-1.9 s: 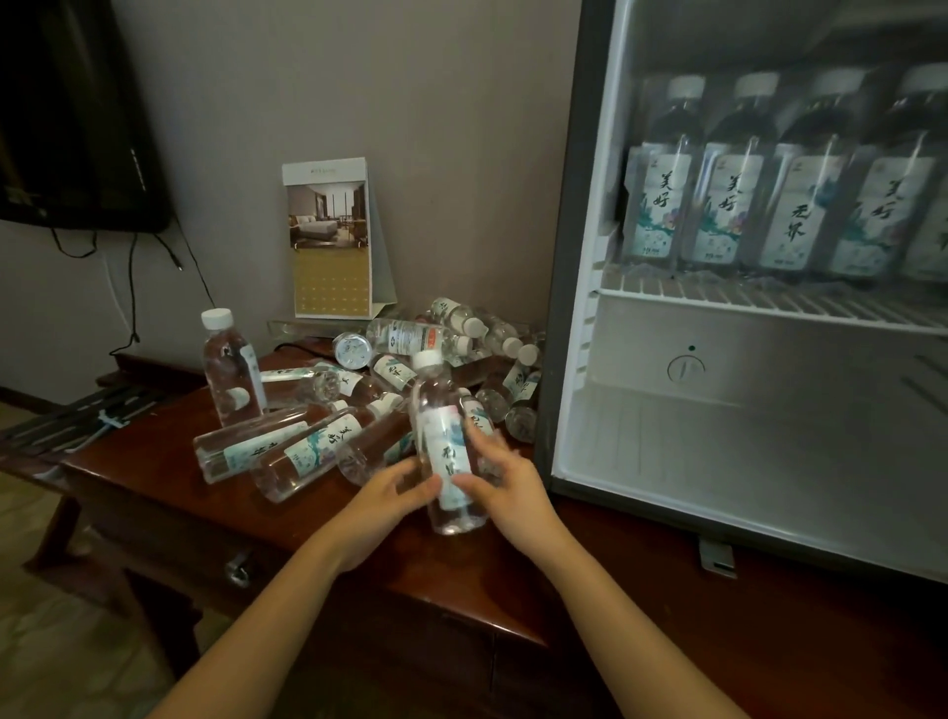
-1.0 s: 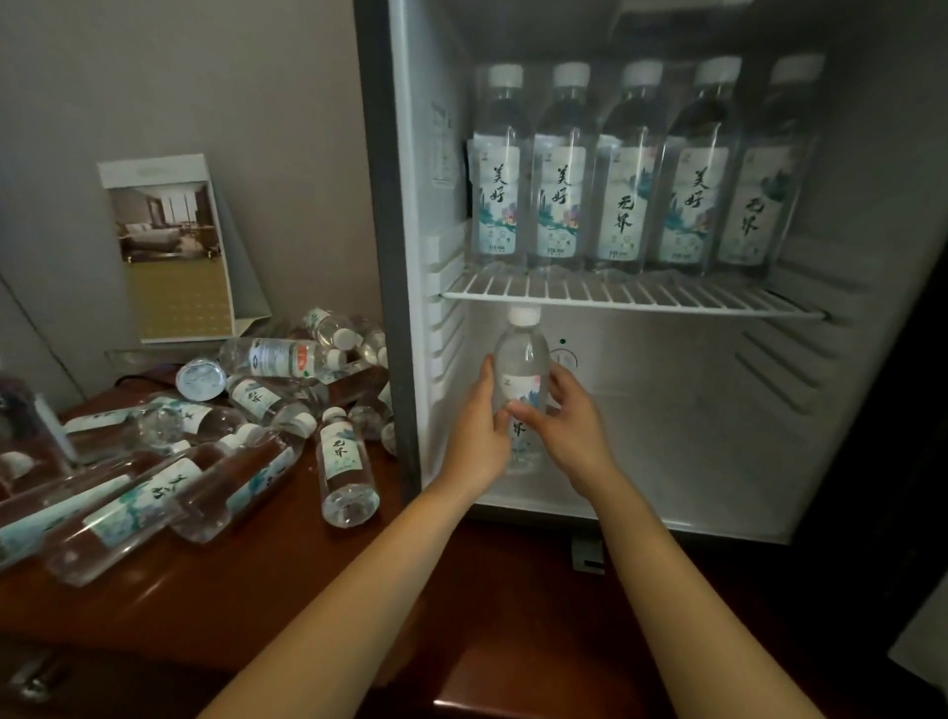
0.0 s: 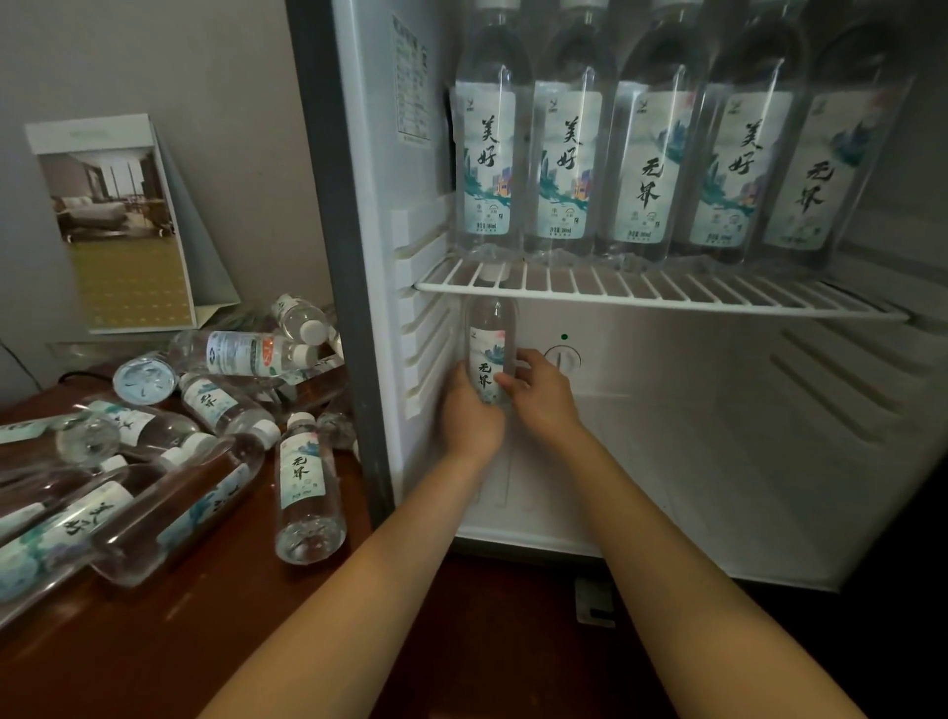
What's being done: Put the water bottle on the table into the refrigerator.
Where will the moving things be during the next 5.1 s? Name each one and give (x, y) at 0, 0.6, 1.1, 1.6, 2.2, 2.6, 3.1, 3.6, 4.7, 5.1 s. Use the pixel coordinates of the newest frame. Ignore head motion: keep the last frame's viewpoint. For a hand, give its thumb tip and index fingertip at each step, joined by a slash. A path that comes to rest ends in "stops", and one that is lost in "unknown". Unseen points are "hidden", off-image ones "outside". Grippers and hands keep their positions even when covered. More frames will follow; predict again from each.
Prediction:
clear water bottle with white cap: (307, 486) (307, 486) (295, 489) (291, 492) (255, 536) (351, 575) (506, 464) (506, 411) (474, 372) (475, 372)
left hand: (494, 393)/(485, 365) (442, 483)/(476, 444) (299, 473)/(298, 497) (294, 487)/(303, 496) (281, 579)/(265, 514) (343, 655)/(306, 539) (489, 530)/(461, 427) (501, 467)/(475, 391) (466, 454)/(442, 384) (471, 458)/(445, 384)
right hand: (498, 377)/(508, 356) (505, 402)/(489, 412) (292, 486)/(297, 461) (290, 491)/(333, 446) (276, 589)/(306, 490) (352, 645)/(371, 543) (496, 520)/(520, 447) (507, 453)/(522, 392) (466, 409)/(482, 353) (468, 408)/(488, 354)

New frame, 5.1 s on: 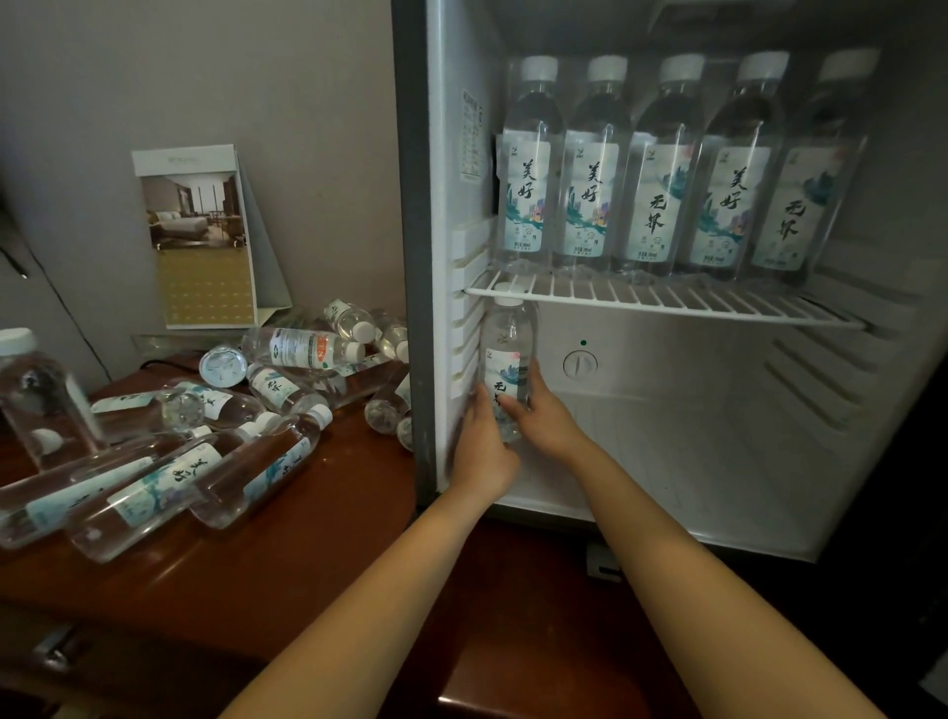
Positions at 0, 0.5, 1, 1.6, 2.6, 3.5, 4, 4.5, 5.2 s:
clear water bottle with white cap: (259, 468) (259, 468) (271, 459) (307, 492) (513, 462) (576, 382) (576, 366) (570, 352) (560, 349)
left hand: (500, 441)/(479, 377) (405, 503)/(422, 477) (271, 491)/(228, 445) (289, 510)/(283, 507) (528, 507)/(515, 451) (582, 406)/(553, 365) (554, 419)/(555, 371) (547, 434)/(562, 372) (540, 432)/(548, 371)
right hand: (500, 397)/(517, 354) (489, 413)/(471, 436) (322, 483)/(305, 503) (305, 493)/(317, 474) (530, 464)/(520, 418) (580, 396)/(588, 368) (588, 409)/(588, 392) (601, 438)/(571, 376) (587, 437)/(562, 374)

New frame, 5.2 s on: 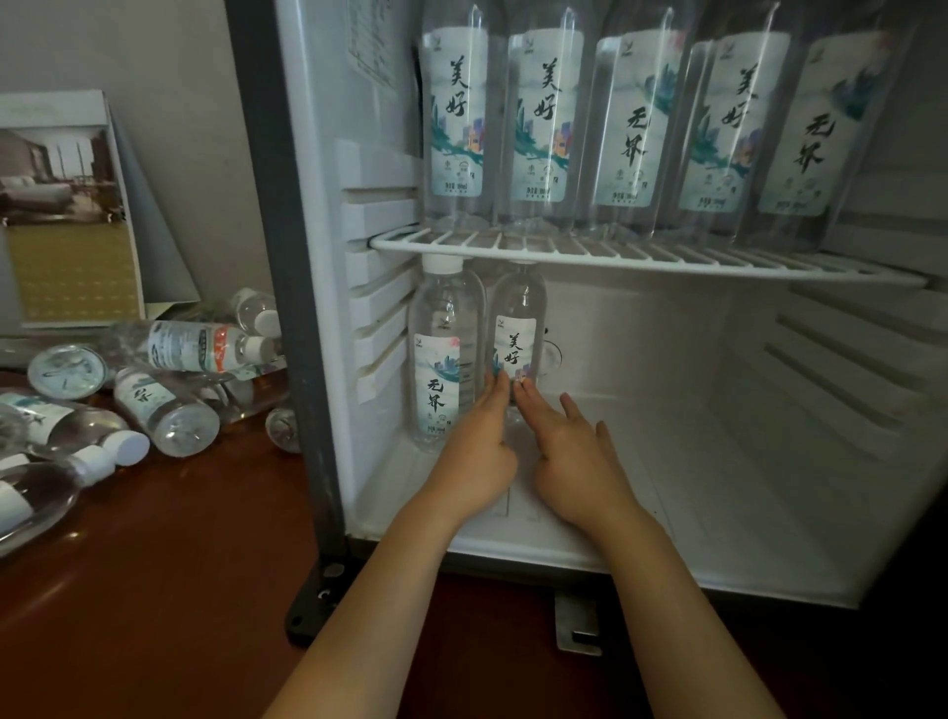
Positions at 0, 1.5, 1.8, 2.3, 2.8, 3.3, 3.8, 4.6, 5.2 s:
clear water bottle with white cap: (27, 497) (27, 517) (34, 526) (138, 510) (503, 411) (538, 378) (526, 365) (513, 358) (509, 360)
left hand: (492, 443)/(502, 364) outside outside (101, 637)/(15, 539) (518, 521)/(449, 418) (573, 443)/(515, 391) (533, 435)/(492, 350) (498, 426)/(480, 355) (90, 486)/(114, 443)
right hand: (552, 447)/(519, 367) (125, 504)/(145, 524) (97, 552)/(100, 557) (12, 515)/(102, 455) (488, 370)/(504, 323) (521, 384)/(548, 328) (524, 406)/(525, 360) (492, 379)/(507, 354) (348, 411)/(315, 418)

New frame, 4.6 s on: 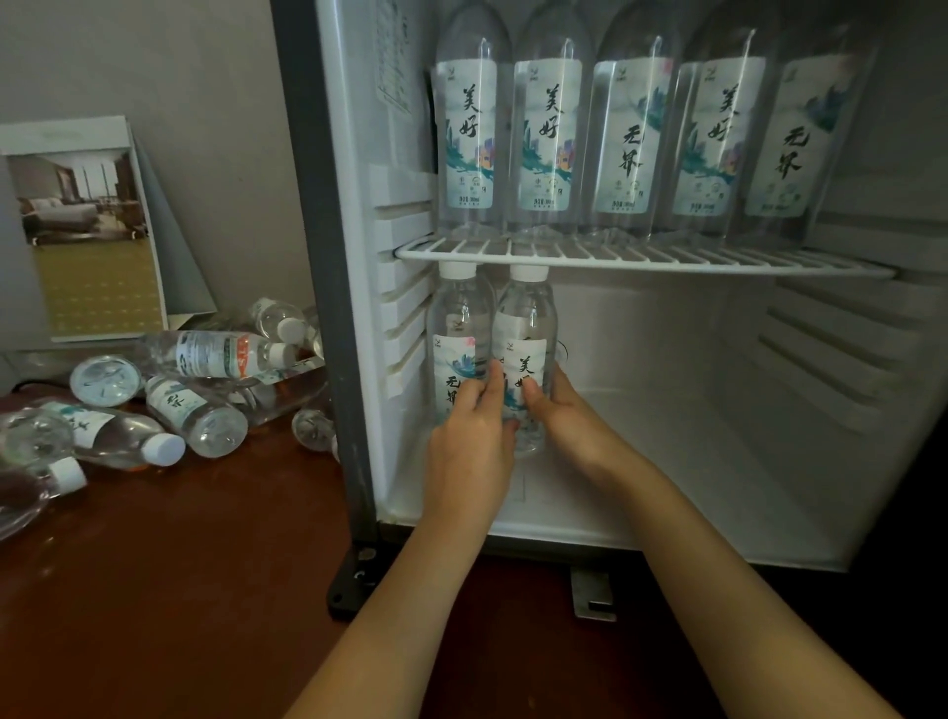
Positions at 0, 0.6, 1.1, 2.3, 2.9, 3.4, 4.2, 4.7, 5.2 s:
clear water bottle with white cap: (18, 497) (18, 497) outside (251, 505) (533, 471) (624, 400) (584, 346) stops
left hand: (512, 419)/(493, 353) (155, 478)/(170, 440) outside (197, 578)/(196, 501) (573, 603)/(565, 442) (676, 458)/(632, 344) (603, 415)/(554, 354) (592, 422)/(544, 357) (572, 457)/(564, 382)
right hand: (505, 375)/(517, 352) (381, 405)/(352, 412) (164, 514)/(143, 511) (146, 492)/(188, 460) (535, 448)/(565, 363) (622, 413)/(656, 340) (586, 382)/(600, 361) (573, 378)/(598, 365) (578, 384)/(602, 368)

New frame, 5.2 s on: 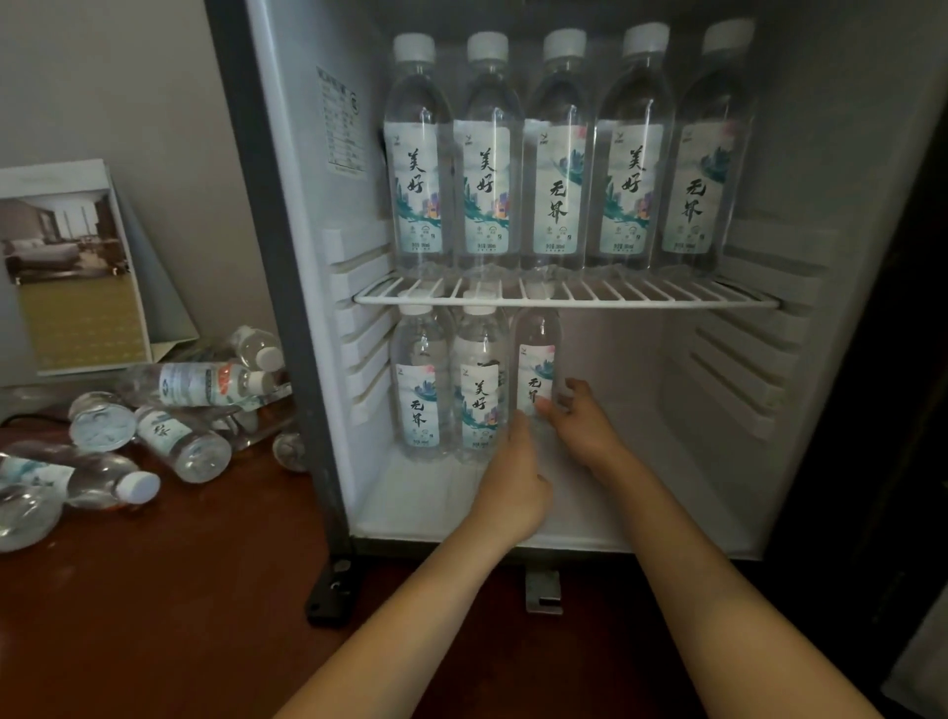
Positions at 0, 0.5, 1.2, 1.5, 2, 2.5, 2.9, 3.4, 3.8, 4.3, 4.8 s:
clear water bottle with white cap: (21, 516) (21, 516) outside (1, 497) (38, 533) (176, 560) (295, 593) (428, 560) (546, 414) (549, 389) (539, 384)
left hand: (526, 468)/(519, 399) (363, 505)/(395, 488) outside outside outside (96, 552)/(123, 573) (252, 554)/(242, 556) (432, 544)/(385, 494) (540, 454)/(514, 391) (507, 462)/(522, 416) (489, 463)/(514, 416)
right hand: (534, 400)/(559, 382) (434, 404)/(416, 419) outside/(8, 482) outside/(5, 477) outside/(70, 508) (133, 653)/(181, 576) outside/(303, 606) (381, 662)/(436, 529) (506, 484)/(544, 421) (511, 443)/(549, 400) (504, 429)/(538, 395)

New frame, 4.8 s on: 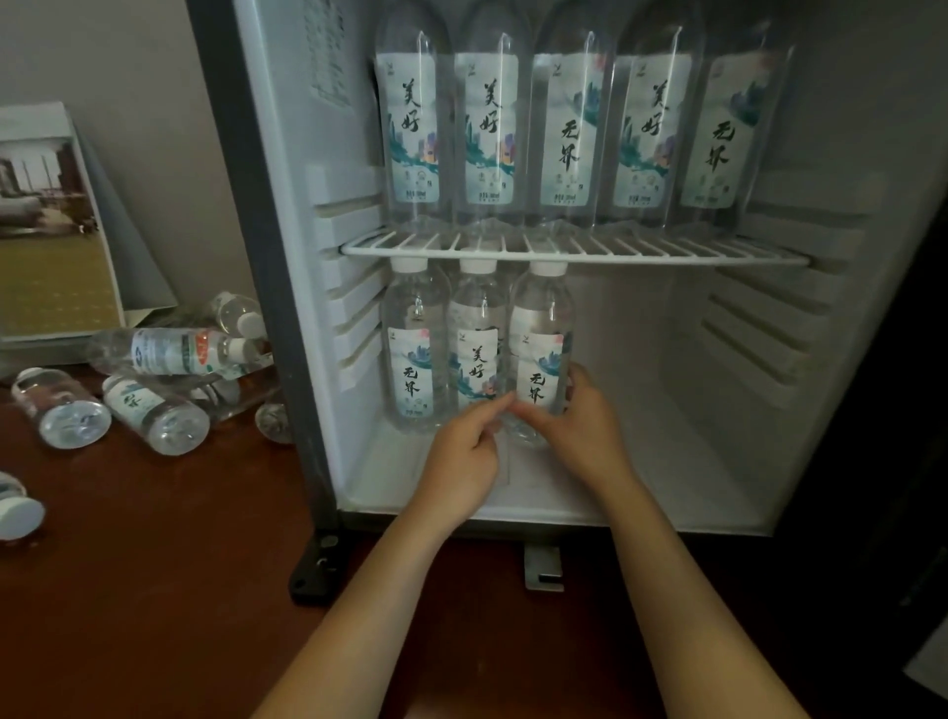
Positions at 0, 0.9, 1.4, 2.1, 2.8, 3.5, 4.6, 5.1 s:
clear water bottle with white cap: (12, 508) (12, 508) (12, 508) (12, 508) outside (100, 518) (645, 417) (622, 356)
left hand: (487, 435)/(514, 385) (492, 435)/(512, 382) (464, 433)/(486, 404) (18, 570)/(63, 531) outside (162, 573)/(134, 541) (637, 471)/(644, 407) (604, 414)/(609, 373)
right hand: (503, 399)/(538, 364) (511, 395)/(545, 355) (532, 373)/(565, 358) (77, 511)/(72, 516) outside outside/(100, 424) (589, 460)/(621, 422) (590, 386)/(610, 364)

